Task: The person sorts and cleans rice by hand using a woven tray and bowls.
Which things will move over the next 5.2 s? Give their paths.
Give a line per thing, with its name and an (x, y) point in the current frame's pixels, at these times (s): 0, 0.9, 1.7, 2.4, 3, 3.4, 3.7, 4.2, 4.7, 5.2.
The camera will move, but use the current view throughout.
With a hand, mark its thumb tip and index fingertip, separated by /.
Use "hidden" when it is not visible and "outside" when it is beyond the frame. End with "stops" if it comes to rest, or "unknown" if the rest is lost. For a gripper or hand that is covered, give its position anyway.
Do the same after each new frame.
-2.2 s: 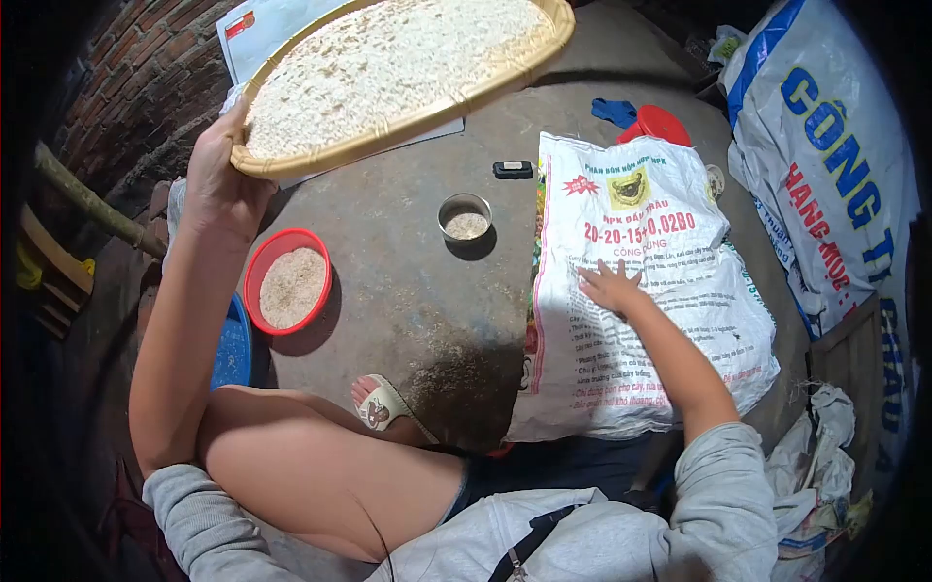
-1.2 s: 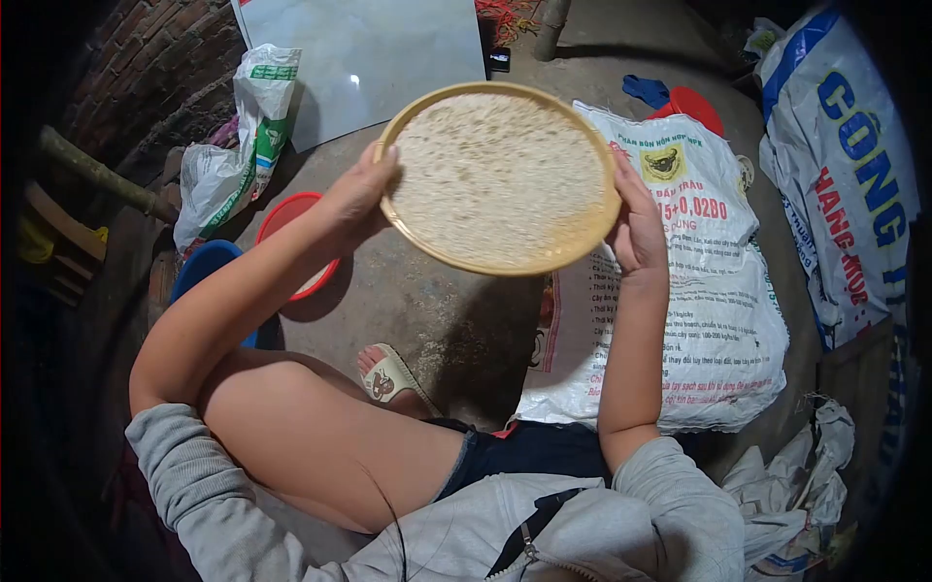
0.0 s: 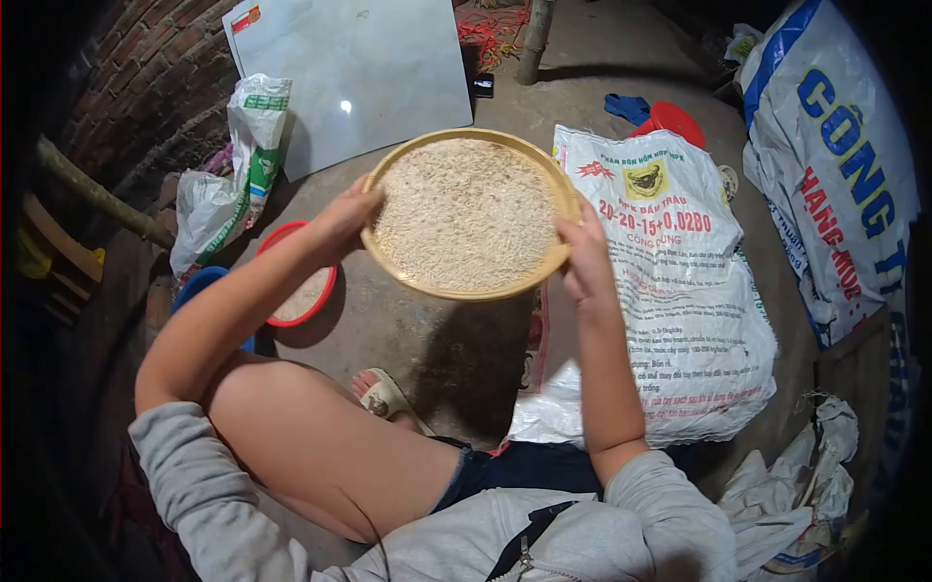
round woven tray of rice: (469, 214) (475, 211) (491, 227) (501, 221) (484, 221) (484, 224) (456, 239) (475, 218) (538, 200) (557, 192)
left hand: (389, 188)/(396, 179) (387, 178)/(400, 170) (396, 178)/(411, 174) (388, 174)/(405, 164) (385, 203)/(391, 191) (393, 198)/(395, 193) (444, 193)/(447, 166) (463, 238)/(470, 228) (448, 165)/(449, 165) (467, 161)/(467, 161)
right hand: (560, 213)/(568, 187) (586, 203)/(587, 185) (738, 315)/(742, 324) (668, 153)/(631, 144) (584, 193)/(569, 172) (582, 199)/(564, 185) (549, 210)/(533, 194) (557, 211)/(547, 197) (602, 222)/(604, 208) (625, 220)/(631, 207)

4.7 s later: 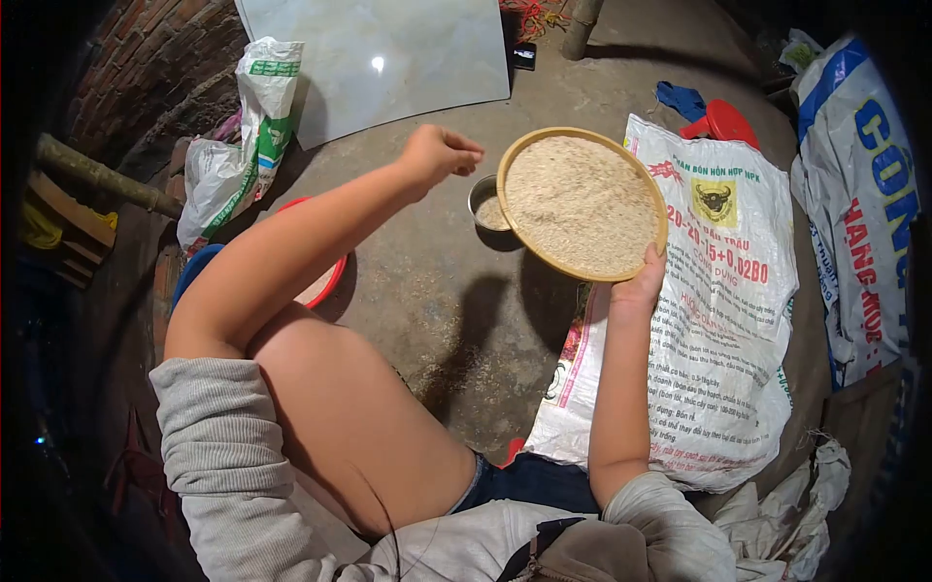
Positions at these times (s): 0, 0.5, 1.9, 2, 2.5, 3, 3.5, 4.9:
round woven tray of rice: (582, 204) (610, 200) (510, 300) (510, 298) (503, 296) (529, 275) (629, 232) (584, 304)
left hand: (482, 158)/(483, 157) (505, 153)/(504, 149) (582, 291)/(600, 252) (584, 306)/(594, 277) (535, 257)/(521, 280) (458, 206)/(447, 245) (474, 213)/(464, 226) (441, 217)/(455, 216)
right hand: (651, 241)/(655, 223) (678, 246)/(685, 229) (634, 264)/(622, 234) (633, 262)/(622, 234) (618, 262)/(607, 234) (633, 253)/(619, 229) (699, 263)/(690, 237) (708, 281)/(695, 247)

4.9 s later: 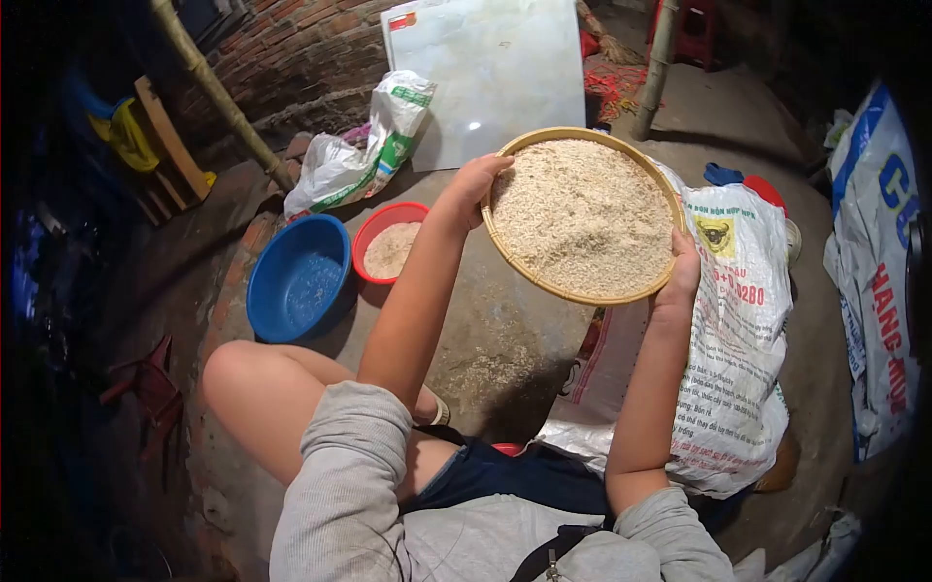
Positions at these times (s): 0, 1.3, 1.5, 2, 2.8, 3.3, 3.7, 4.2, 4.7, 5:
round woven tray of rice: (582, 215) (577, 242) (575, 237) (529, 276) (521, 317) stops
left hand: (509, 159)/(516, 166) (510, 210)/(517, 202) (510, 203)/(517, 197) (475, 249)/(481, 245) (479, 296)/(469, 281) (539, 276)/(532, 264) (551, 320)/(555, 309) (550, 286)/(552, 282) (528, 296)/(530, 288) (493, 314)/(485, 293)
right hand: (674, 224)/(667, 209) (654, 234)/(649, 225) (654, 232)/(651, 224) (590, 270)/(595, 260) (568, 318)/(575, 306) (567, 318)/(576, 306) (566, 320)/(574, 310) (565, 285)/(554, 286) (579, 299)/(569, 292) (575, 226)/(561, 228)

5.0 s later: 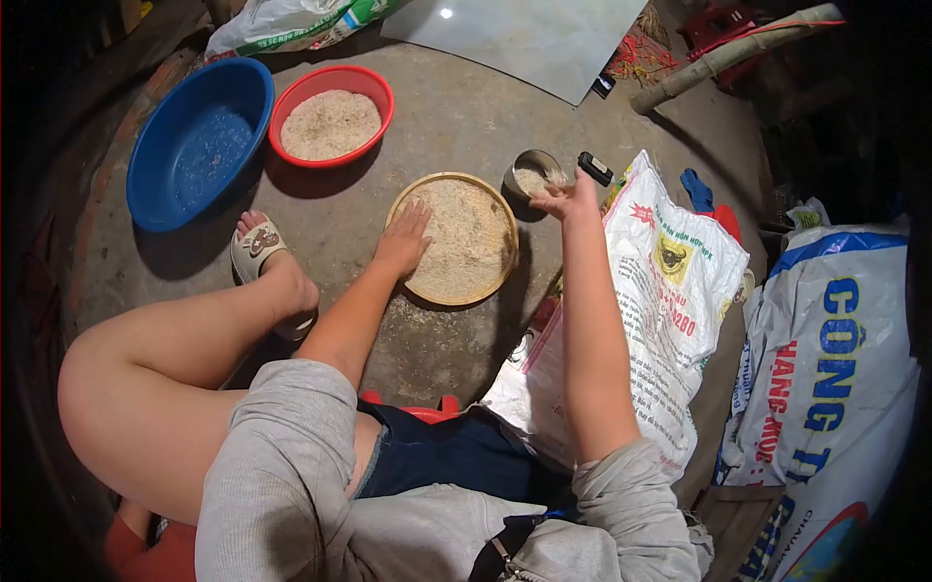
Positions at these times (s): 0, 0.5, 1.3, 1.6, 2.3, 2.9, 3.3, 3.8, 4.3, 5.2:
right hand: (569, 177)/(549, 170) (477, 266)/(481, 249) (501, 254)/(506, 246) (485, 263)/(491, 257) (507, 238)/(491, 235) (506, 251)/(493, 248) (515, 245)/(499, 242) (501, 252)/(486, 250) (519, 245)/(504, 239) (526, 230)/(511, 221)

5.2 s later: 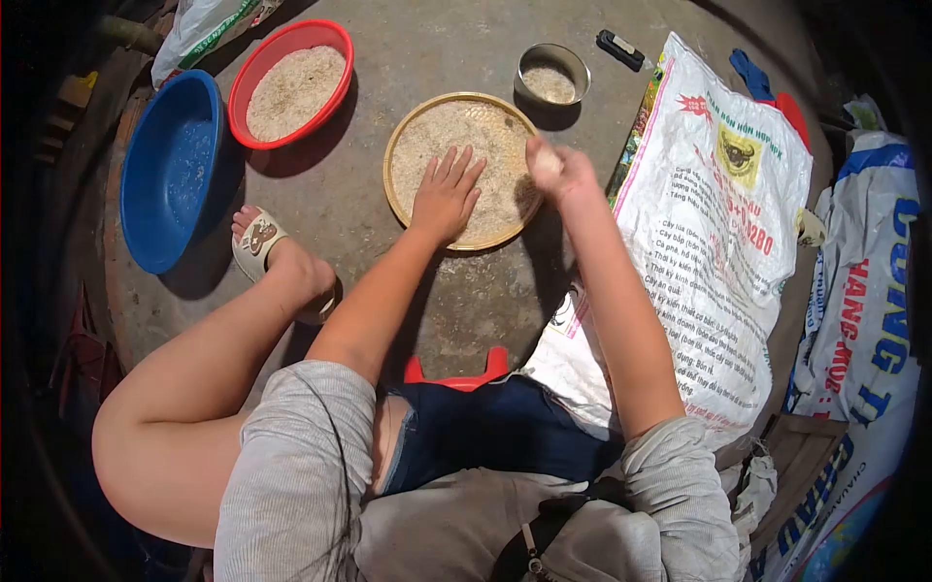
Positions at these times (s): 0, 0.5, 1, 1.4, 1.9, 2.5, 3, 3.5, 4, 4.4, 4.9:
left hand: (479, 190)/(484, 159) (476, 188)/(481, 159) (459, 133)/(478, 136) (454, 142)/(473, 144) (472, 152)/(492, 155) (443, 144)/(463, 142) (482, 150)/(498, 154) (447, 149)/(461, 149) (472, 140)/(489, 143) (517, 160)/(525, 164) (458, 170)/(447, 138)
right hand: (555, 140)/(533, 132) (519, 167)/(530, 155) (498, 184)/(501, 176) (493, 198)/(494, 182) (496, 181)/(500, 176) (504, 204)/(508, 196) (489, 171)/(494, 151) (500, 203)/(501, 197) (518, 162)/(518, 154) (524, 167)/(505, 166) (574, 129)/(551, 124)

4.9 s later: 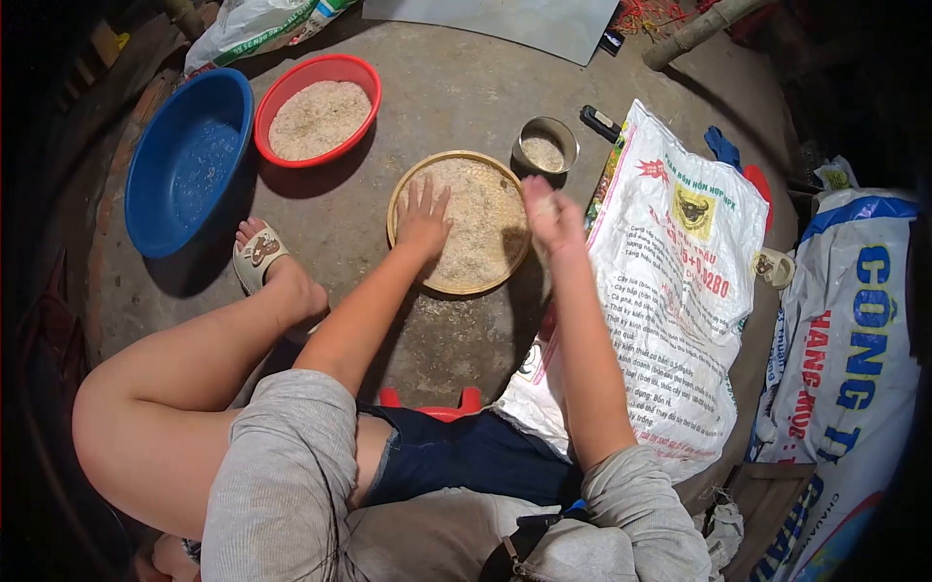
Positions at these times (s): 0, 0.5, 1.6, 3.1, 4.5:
round woven tray of rice: (459, 221) (459, 221) (457, 220) (499, 246) (456, 234)
left hand: (450, 217)/(444, 188) (446, 226)/(446, 195) (393, 197)/(388, 188) (437, 212)/(422, 219) (448, 198)/(447, 181)
right hand: (553, 190)/(534, 185) (492, 252)/(500, 233) (518, 240)/(529, 236) (561, 246)/(555, 249) (522, 240)/(532, 235)

